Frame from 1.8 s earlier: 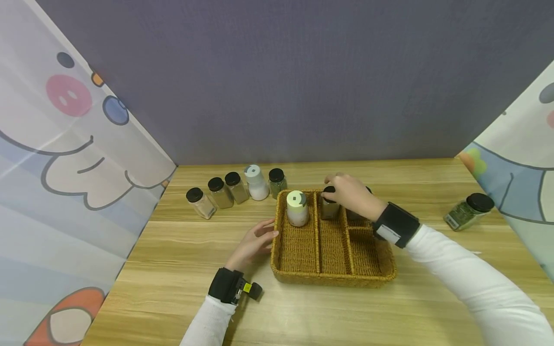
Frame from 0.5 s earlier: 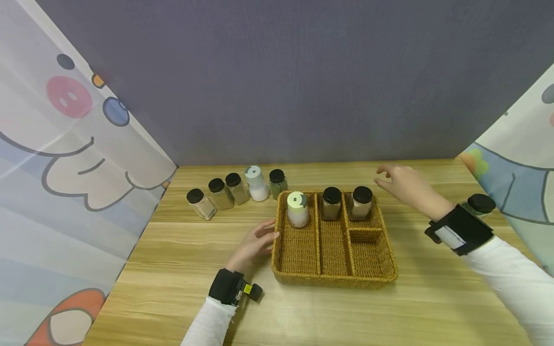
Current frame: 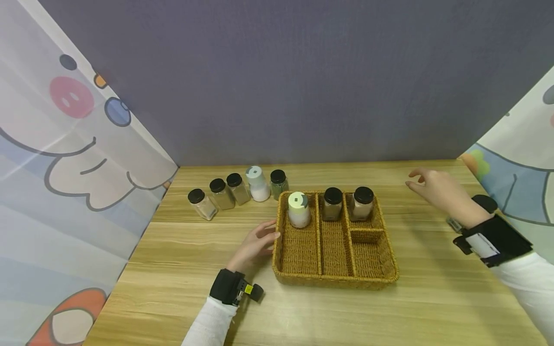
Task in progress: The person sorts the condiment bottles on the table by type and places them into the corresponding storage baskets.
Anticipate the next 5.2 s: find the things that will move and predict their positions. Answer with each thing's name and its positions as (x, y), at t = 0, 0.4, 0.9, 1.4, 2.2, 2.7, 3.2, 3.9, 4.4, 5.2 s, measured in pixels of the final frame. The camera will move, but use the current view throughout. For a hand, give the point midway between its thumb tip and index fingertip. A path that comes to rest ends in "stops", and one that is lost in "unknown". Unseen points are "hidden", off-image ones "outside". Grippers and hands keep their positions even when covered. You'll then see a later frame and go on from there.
green herb jar with black lid: (474, 210) (474, 210) (474, 210) (474, 210) (467, 216) (465, 215) (461, 213) (451, 206) (441, 202) (419, 206)
right hand: (413, 179) (433, 182) (455, 184) (476, 193) (483, 203) (483, 205) (477, 203) (461, 194) (449, 194) (427, 200)

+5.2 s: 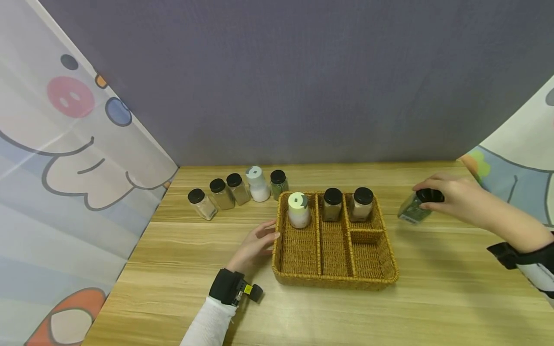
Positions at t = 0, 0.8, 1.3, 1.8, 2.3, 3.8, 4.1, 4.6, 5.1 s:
green herb jar with black lid: (419, 207) (402, 211) (391, 219) (383, 229) (377, 238) (369, 247) stops
right hand: (426, 201) (409, 208) (398, 217) (387, 229) (380, 238) (372, 248) (371, 248) (368, 248) (367, 249)

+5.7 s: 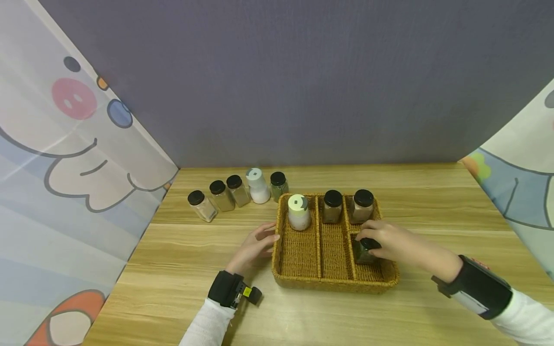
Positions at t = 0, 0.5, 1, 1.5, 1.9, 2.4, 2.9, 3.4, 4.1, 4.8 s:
right hand: (366, 251) (365, 251) (362, 245) (375, 229) (384, 221) (391, 222) (392, 229) (390, 233) stops

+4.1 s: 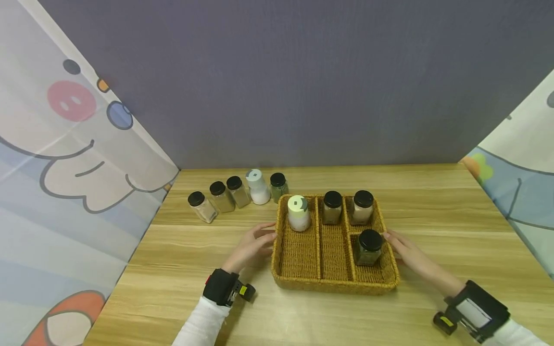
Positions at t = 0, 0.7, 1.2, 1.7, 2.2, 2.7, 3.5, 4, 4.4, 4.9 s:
left hand: (274, 233) (241, 211) (212, 197) (203, 195) (200, 195) (198, 197) stops

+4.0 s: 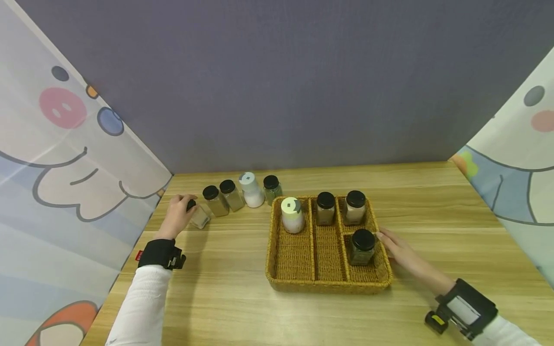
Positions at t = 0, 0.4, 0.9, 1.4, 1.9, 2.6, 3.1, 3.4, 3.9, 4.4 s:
pale beige spice jar with black lid: (197, 214) (194, 215) (195, 211) (202, 206) (215, 203) (238, 198) (255, 194) (266, 193) (282, 194) (304, 197)
left hand: (190, 205) (187, 207) (188, 203) (196, 198) (209, 193) (238, 189) (258, 185) (270, 185) (289, 185) (313, 190)

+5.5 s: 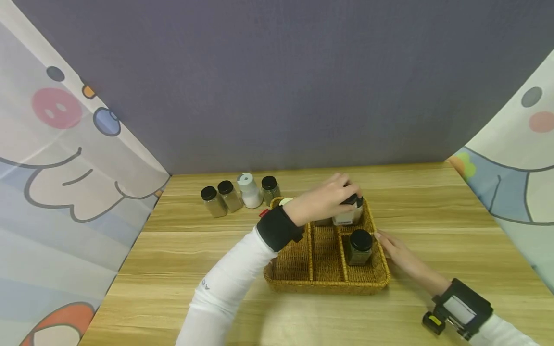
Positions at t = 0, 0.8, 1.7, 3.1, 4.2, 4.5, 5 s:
pale beige spice jar with black lid: (345, 210) (356, 219) (362, 223) (362, 226) (358, 221) stops
left hand: (361, 205) (374, 216) (376, 226) (375, 230) (362, 220) (344, 211) (319, 199)

